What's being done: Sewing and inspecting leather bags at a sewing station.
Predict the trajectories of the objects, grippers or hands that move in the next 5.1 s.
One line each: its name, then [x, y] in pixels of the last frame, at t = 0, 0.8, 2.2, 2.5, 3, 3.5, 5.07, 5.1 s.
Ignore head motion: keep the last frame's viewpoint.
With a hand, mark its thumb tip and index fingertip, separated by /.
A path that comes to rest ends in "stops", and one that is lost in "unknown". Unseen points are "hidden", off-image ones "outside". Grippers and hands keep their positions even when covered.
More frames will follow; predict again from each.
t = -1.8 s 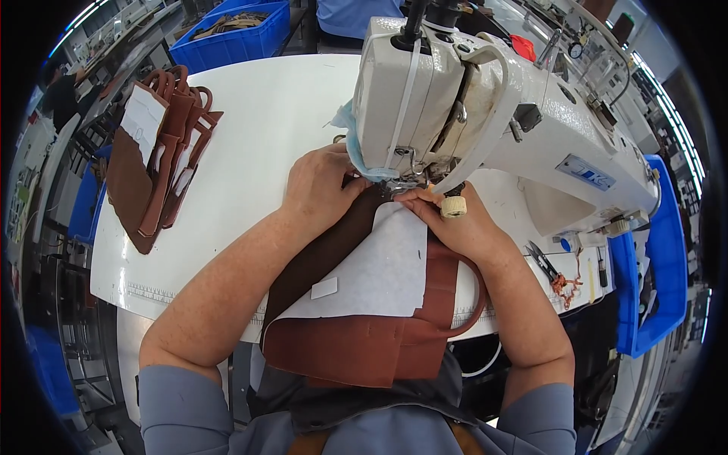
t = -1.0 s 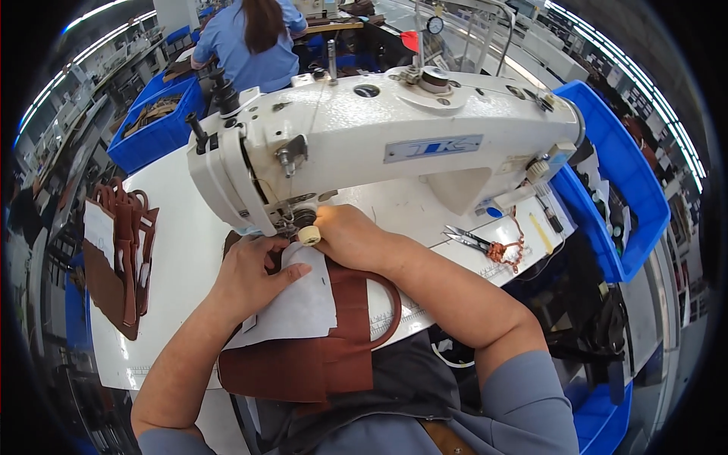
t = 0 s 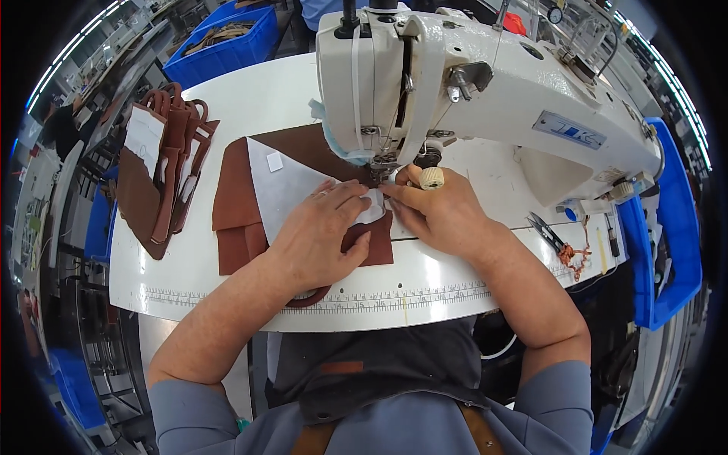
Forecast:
brown leather bag with white lining: [296, 205] [290, 190] [288, 174] [289, 172] [290, 175] [284, 201] [289, 278] [289, 280]
left hand: [359, 235]/[365, 202] [348, 200]/[366, 183] [356, 191]/[365, 183] [357, 188]/[362, 183] [357, 189]/[362, 181] [357, 200]/[357, 196] [347, 353]/[353, 310] [349, 355]/[353, 313]
right hand: [400, 208]/[387, 190] [395, 206]/[386, 191] [423, 168]/[422, 178] [440, 142]/[429, 173] [433, 147]/[425, 174] [424, 153]/[418, 166] [363, 247]/[355, 249] [363, 249]/[355, 252]

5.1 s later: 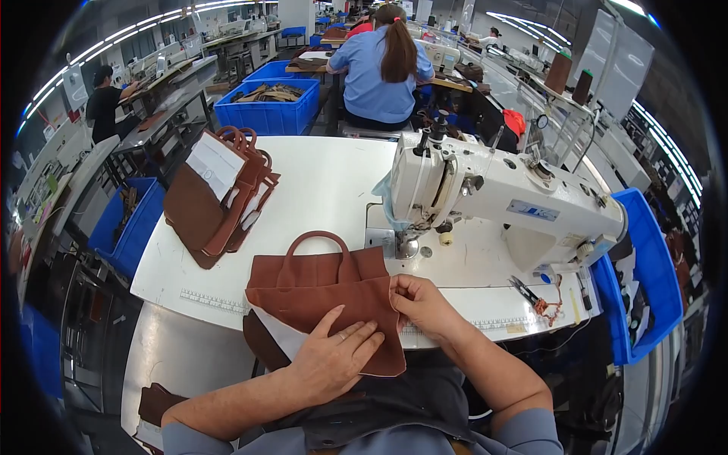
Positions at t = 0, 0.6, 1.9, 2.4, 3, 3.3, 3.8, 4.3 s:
brown leather bag with white lining: [326, 307] [343, 297] [357, 348] [367, 349] [378, 371] [379, 378] [356, 374] [327, 385]
left hand: [365, 375]/[377, 336] [349, 369]/[341, 350] [386, 306]/[366, 290] [359, 312]/[351, 309] [358, 344]/[348, 349] [357, 351]/[349, 356] [324, 335]/[323, 326] [294, 334]/[294, 326]
right hand: [387, 292]/[380, 294] [399, 278]/[396, 274] [392, 304]/[393, 296] [384, 319]/[387, 314] [390, 350]/[397, 349] [392, 356]/[403, 356] [361, 344]/[380, 346] [323, 351]/[339, 349]

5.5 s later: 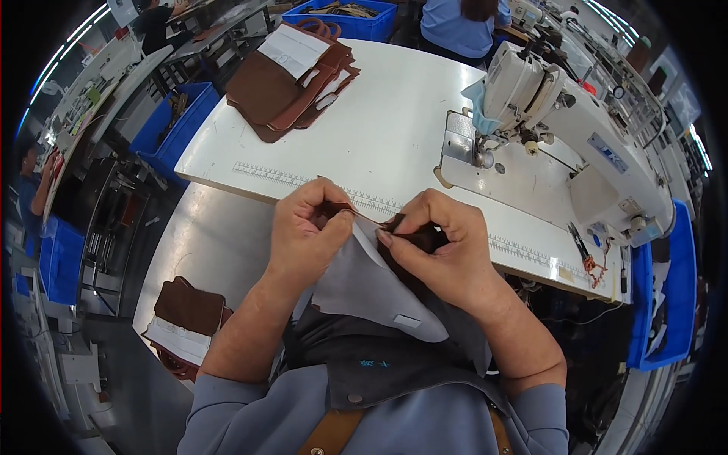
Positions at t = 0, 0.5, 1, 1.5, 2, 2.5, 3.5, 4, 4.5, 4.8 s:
brown leather bag with white lining: [375, 273] [377, 186] [402, 198] [407, 193] [405, 188] [417, 170] [417, 162] stops
left hand: [344, 218]/[346, 212] [444, 179]/[448, 173] [450, 182]/[451, 176] [441, 186]/[455, 181] [431, 207]/[456, 185] [448, 180]/[462, 167] [447, 168]/[466, 159] [446, 168]/[466, 159] [450, 167]/[468, 161] [452, 170]/[462, 165]
right hand: [388, 241]/[401, 233] [435, 207]/[438, 193] [464, 220]/[459, 200] [463, 224]/[458, 204] [467, 221]/[461, 201] [473, 197]/[469, 180] [470, 197]/[470, 176] [470, 195]/[470, 175] [475, 194]/[475, 177] [477, 193]/[477, 178]

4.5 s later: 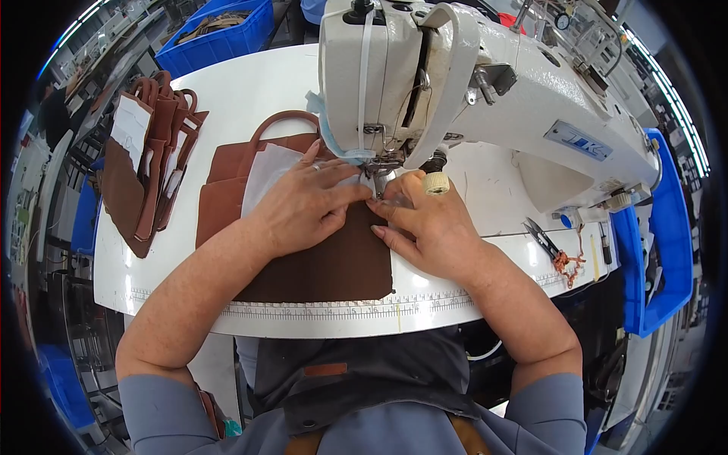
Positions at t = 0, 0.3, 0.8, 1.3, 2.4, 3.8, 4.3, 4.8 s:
brown leather bag with white lining: [296, 218] [294, 214] [292, 193] [299, 155] [269, 210] [199, 319] [205, 334] [141, 431]
left hand: [338, 203]/[361, 187] [343, 205]/[354, 194] [348, 179]/[357, 170] [348, 139]/[347, 96] [324, 213]/[256, 179] [176, 218]/[179, 185] [138, 305]/[154, 242] [112, 391]/[123, 370]
right hand: [381, 233]/[376, 207] [382, 231]/[378, 210] [382, 215]/[382, 188] [385, 218]/[377, 191] [398, 214]/[388, 192] [352, 263]/[333, 244] [315, 303]/[306, 286] [364, 282]/[357, 280]

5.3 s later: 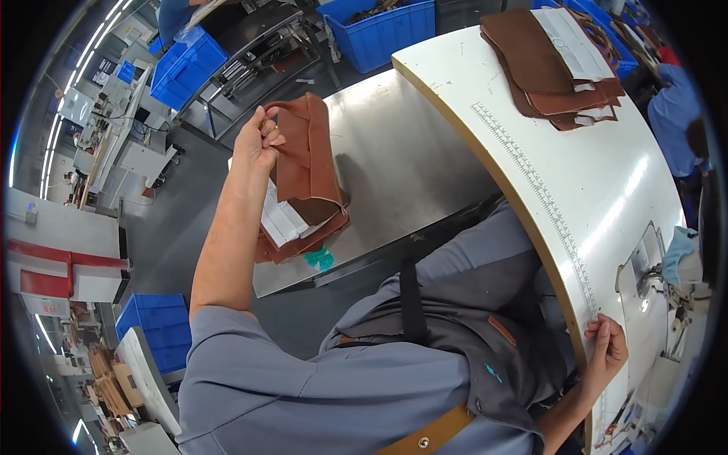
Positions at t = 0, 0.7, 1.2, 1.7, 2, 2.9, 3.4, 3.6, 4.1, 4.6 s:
brown leather bag with white lining: [305, 165] [304, 184] [494, 240] stops
brown leather bag with white lining: [546, 55] [546, 55] [545, 45] [539, 46] [542, 52] [541, 195] [561, 297] [572, 300] [572, 306] [588, 321]
left hand: [262, 103]/[278, 109] [302, 141]/[286, 133] [599, 98]/[585, 55] [573, 72]/[561, 51] [566, 97]/[570, 59] [574, 131]/[551, 114] [619, 288]/[625, 272] [614, 274]/[627, 256] [625, 262]/[628, 243] [614, 312]/[627, 274]
right hand: [604, 325]/[598, 320] [595, 332]/[590, 328] [581, 291]/[583, 284] [574, 141]/[584, 114] [569, 138]/[583, 108] [603, 160]/[594, 154] [617, 299]/[618, 298] [620, 300]/[619, 295] [620, 291]/[619, 290] [629, 306]/[628, 300]

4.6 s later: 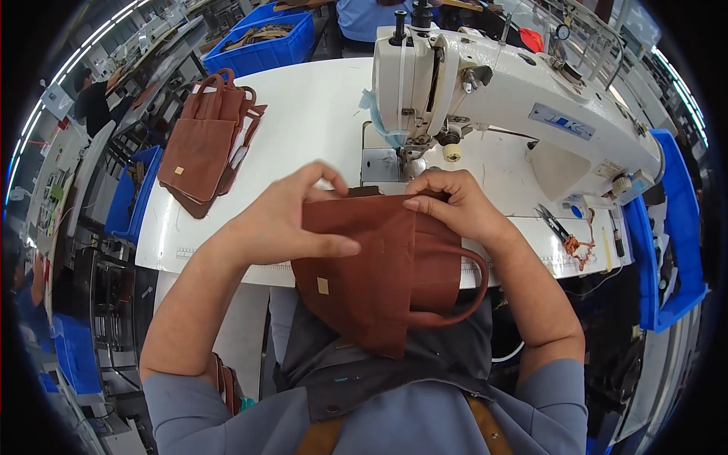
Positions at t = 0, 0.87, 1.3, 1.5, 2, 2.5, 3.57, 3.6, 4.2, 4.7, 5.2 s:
brown leather bag with white lining: [375, 271] [393, 292] [389, 295] [392, 306] [397, 309] [396, 308] [388, 305] [387, 305] [385, 307] [388, 281] [406, 256]
left hand: [354, 256]/[343, 213] [392, 248]/[386, 226] [387, 259]/[373, 237] [390, 269]/[382, 248] [384, 278]/[387, 265] [377, 275]/[371, 270] [375, 277]/[364, 272] [375, 278]/[364, 273] [371, 284]/[357, 283] [387, 225]/[384, 194] [394, 173]/[390, 165]
right hand: [405, 205]/[403, 202] [417, 241]/[412, 225] [415, 255]/[416, 232] [413, 266]/[417, 238] [411, 280]/[414, 243] [409, 286]/[409, 250] [412, 277]/[418, 269] [411, 275]/[419, 269] [409, 281]/[420, 276] [413, 228]/[417, 225] [424, 185]/[416, 183]

